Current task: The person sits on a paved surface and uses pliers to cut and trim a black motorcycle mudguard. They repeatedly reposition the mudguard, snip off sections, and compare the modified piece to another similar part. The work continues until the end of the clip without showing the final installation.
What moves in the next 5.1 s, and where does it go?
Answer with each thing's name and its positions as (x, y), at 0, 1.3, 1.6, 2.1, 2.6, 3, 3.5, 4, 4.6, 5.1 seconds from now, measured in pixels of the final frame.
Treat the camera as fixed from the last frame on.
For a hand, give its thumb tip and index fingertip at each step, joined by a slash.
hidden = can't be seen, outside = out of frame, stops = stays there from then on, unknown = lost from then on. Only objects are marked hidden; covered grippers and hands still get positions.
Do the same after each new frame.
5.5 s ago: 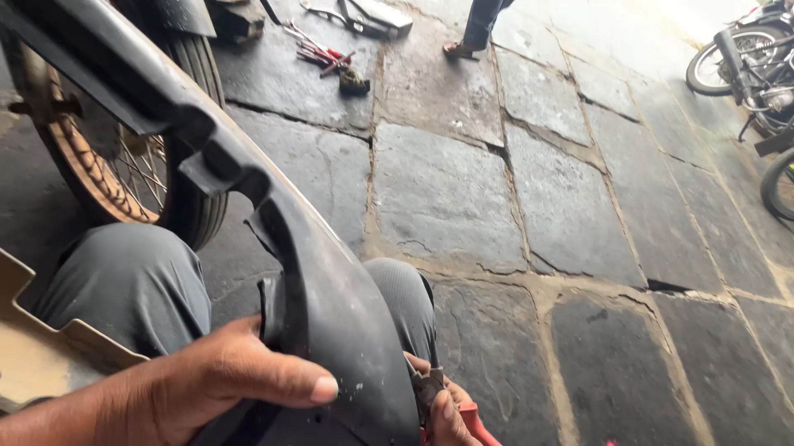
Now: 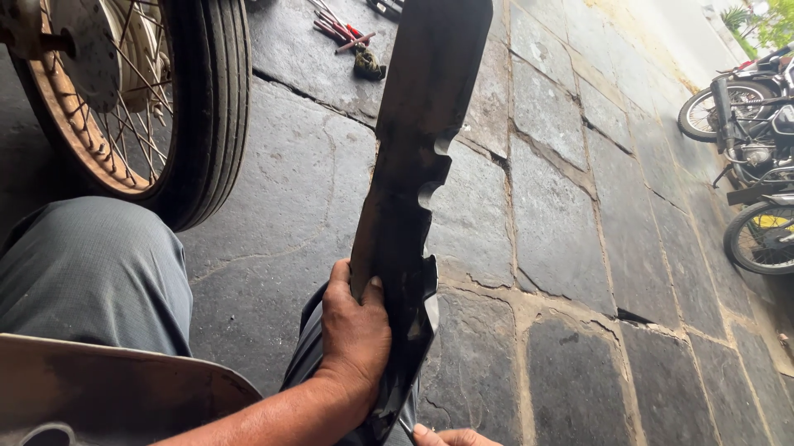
black plastic mudguard panel: (399, 248) (413, 248) (416, 252) (394, 280) (380, 195) (334, 204) (360, 187) (324, 209) (322, 217) (316, 215)
red-handled pliers: hidden (434, 429) (434, 440) (507, 435) (591, 429) outside (464, 434) (448, 434) (436, 434) (458, 432)
left hand: (376, 274)/(377, 273) (377, 283)/(379, 264) (397, 271)/(386, 272) (407, 217)/(370, 212) (424, 233)/(328, 172) (382, 228)/(329, 190) (409, 191)/(353, 170) (384, 213)/(321, 178) (379, 249)/(352, 223) (367, 247)/(338, 218)

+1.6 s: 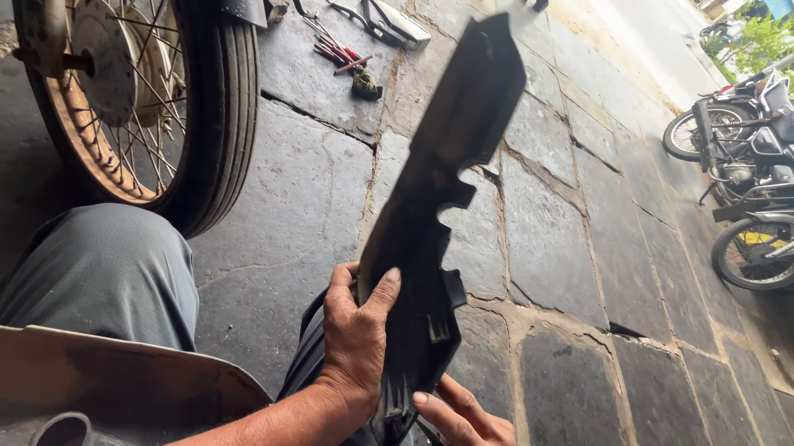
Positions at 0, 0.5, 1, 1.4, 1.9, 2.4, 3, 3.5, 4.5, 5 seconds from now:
black plastic mudguard panel: (412, 254) (391, 281) (379, 202) (337, 209) (361, 193) (327, 213) (325, 221) (319, 219) stops
red-handled pliers: (429, 434) (498, 427) (577, 419) outside (458, 428) (443, 430) (431, 430) (453, 430) (425, 418) (434, 427)
left hand: (394, 270)/(385, 272) (404, 220)/(369, 218) (420, 238)/(331, 181) (380, 231)/(332, 196) (405, 197)/(355, 179) (382, 217)/(324, 185) (378, 251)/(353, 226) (367, 248)/(340, 222) (364, 250)/(341, 233) (365, 248)/(338, 212)
right hand: (417, 428)/(416, 391) (432, 443)/(418, 421) (436, 435)/(407, 409) outside/(433, 437) (424, 436)/(445, 392) (423, 438)/(438, 401) (416, 434)/(437, 403) (432, 404)/(435, 414) (414, 422)/(434, 393) (424, 425)/(436, 400)

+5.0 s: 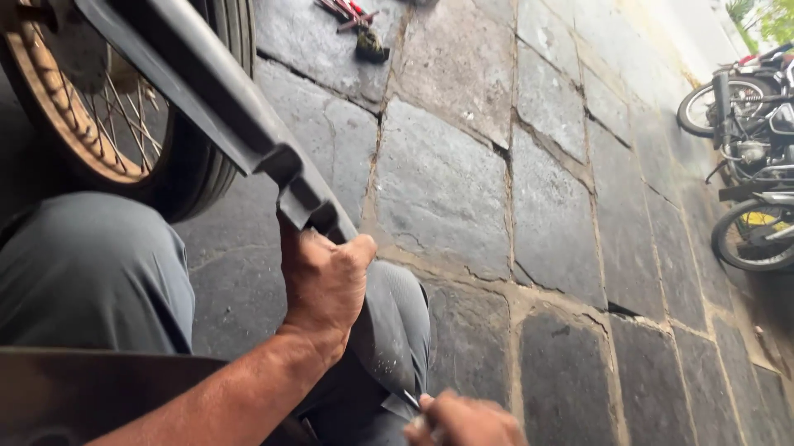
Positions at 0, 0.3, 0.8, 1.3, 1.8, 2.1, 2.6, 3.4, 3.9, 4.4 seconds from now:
black plastic mudguard panel: (310, 204) (323, 203) (326, 205) (327, 197) (324, 190) (340, 185) (379, 310) (377, 316) (382, 315) (383, 320)
red-handled pliers: (431, 425) (436, 424) (448, 421) (448, 415) (443, 403) (459, 400) (463, 421) (477, 435) (484, 441) (452, 439)
left hand: (368, 243)/(338, 199) (373, 243)/(336, 184) (372, 244)/(351, 208) (377, 233)/(340, 179) (375, 239)/(335, 183) (390, 233)/(333, 158) (409, 242)/(327, 218) (403, 251)/(325, 225) (398, 254)/(325, 218) (383, 263)/(316, 201)

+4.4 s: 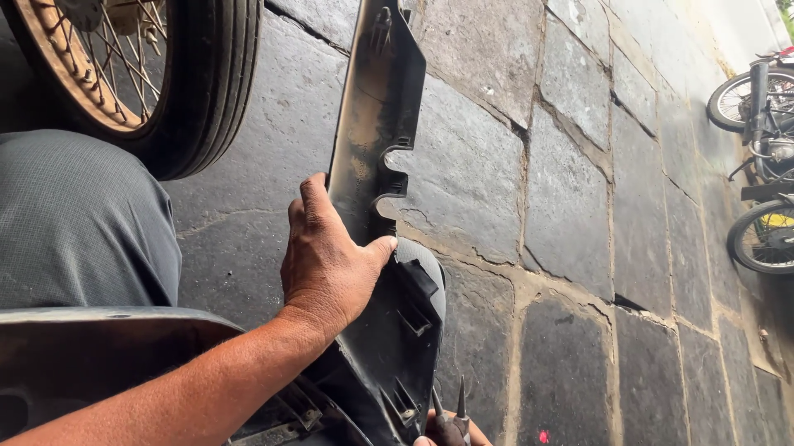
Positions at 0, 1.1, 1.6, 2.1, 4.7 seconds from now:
black plastic mudguard panel: (387, 304) (387, 298) (381, 283) (378, 286) (389, 291)
left hand: (391, 246)/(320, 173) (341, 247)/(318, 176) (363, 224)/(339, 200) (392, 222)/(312, 168) (399, 200)/(394, 217)

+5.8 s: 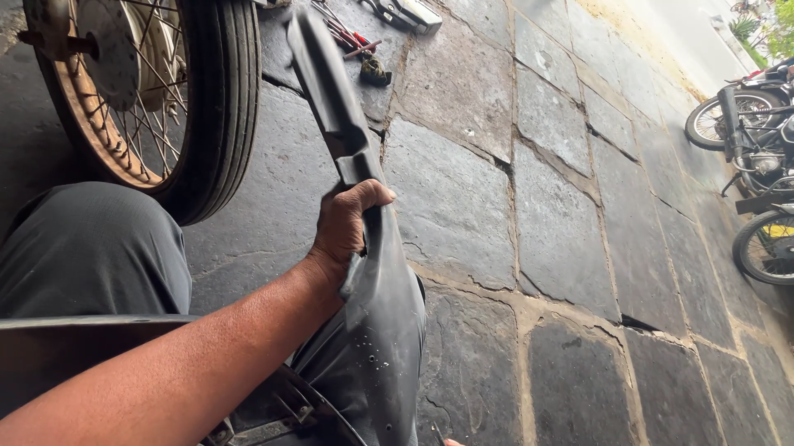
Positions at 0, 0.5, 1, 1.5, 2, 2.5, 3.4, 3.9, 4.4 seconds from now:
black plastic mudguard panel: (382, 273) (375, 169) (363, 174) (380, 192) (320, 181) (317, 199) (303, 202) (309, 201) (314, 202)
red-handled pliers: hidden hidden (406, 445) (401, 442) (435, 424) (412, 421) (430, 398) (443, 405) (443, 402)
left hand: (386, 193)/(387, 200) (407, 196)/(378, 148) (395, 202)/(356, 136) (416, 232)/(386, 207) (387, 215)/(323, 177) (361, 237)/(329, 198) (351, 235)/(318, 198) (359, 238)/(330, 203) (364, 239)/(340, 218)

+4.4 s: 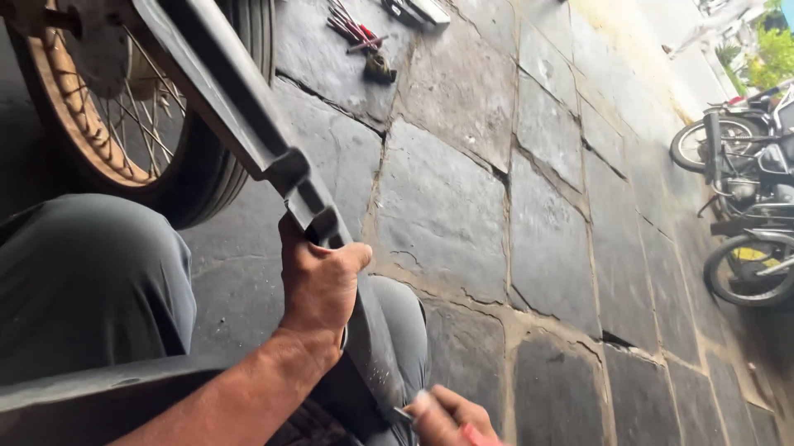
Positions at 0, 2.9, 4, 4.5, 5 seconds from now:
black plastic mudguard panel: (313, 211) (403, 254) hidden hidden hidden
red-handled pliers: (437, 424) (430, 422) (443, 412) (434, 399) (435, 392)
left hand: (365, 254)/(340, 229) (375, 343)/(331, 249) unknown
right hand: (426, 394)/(437, 388) (425, 424)/(438, 408) (442, 410)/(459, 387) (432, 392)/(441, 370) (417, 384)/(429, 361)

